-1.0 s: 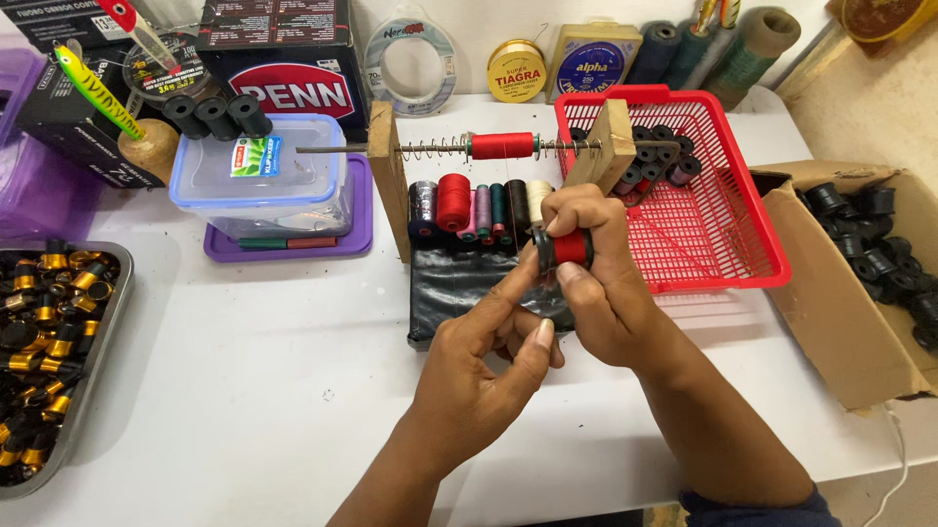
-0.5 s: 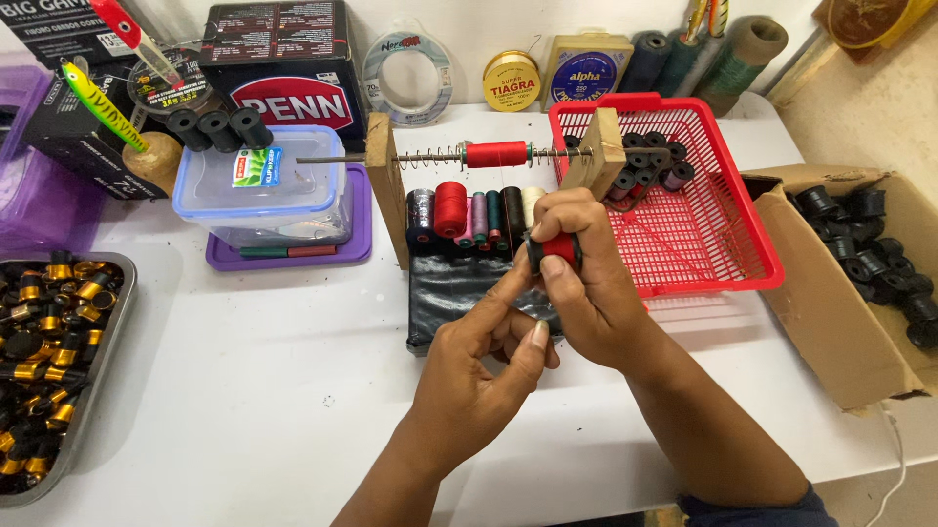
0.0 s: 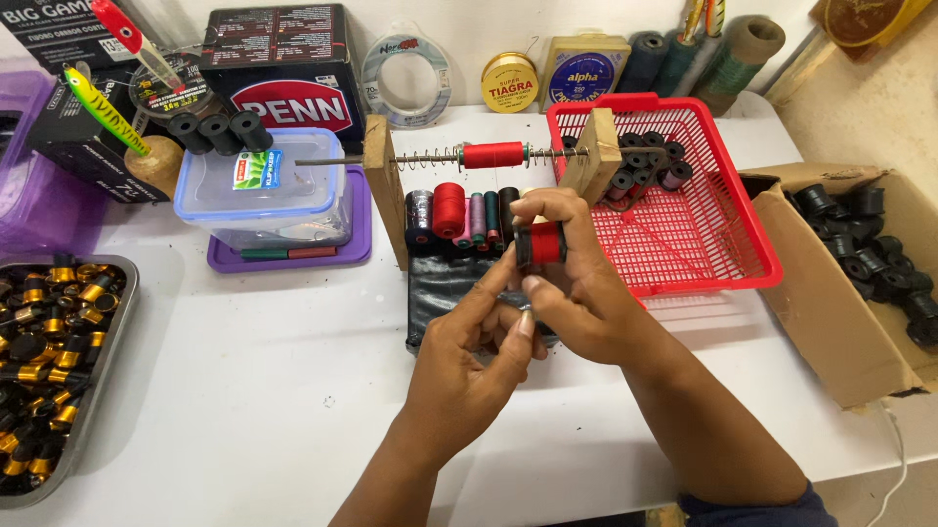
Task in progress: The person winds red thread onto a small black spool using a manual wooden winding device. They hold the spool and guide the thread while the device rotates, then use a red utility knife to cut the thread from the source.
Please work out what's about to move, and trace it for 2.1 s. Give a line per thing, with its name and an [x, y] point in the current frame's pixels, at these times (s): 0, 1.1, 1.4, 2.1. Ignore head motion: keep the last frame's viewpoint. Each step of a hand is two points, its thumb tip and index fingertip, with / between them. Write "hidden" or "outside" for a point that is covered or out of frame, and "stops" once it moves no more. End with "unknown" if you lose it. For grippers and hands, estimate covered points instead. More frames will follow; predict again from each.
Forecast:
right hand: [538, 283]/[517, 215] [560, 243]/[514, 186] [555, 243]/[516, 221] [519, 269]/[519, 217]

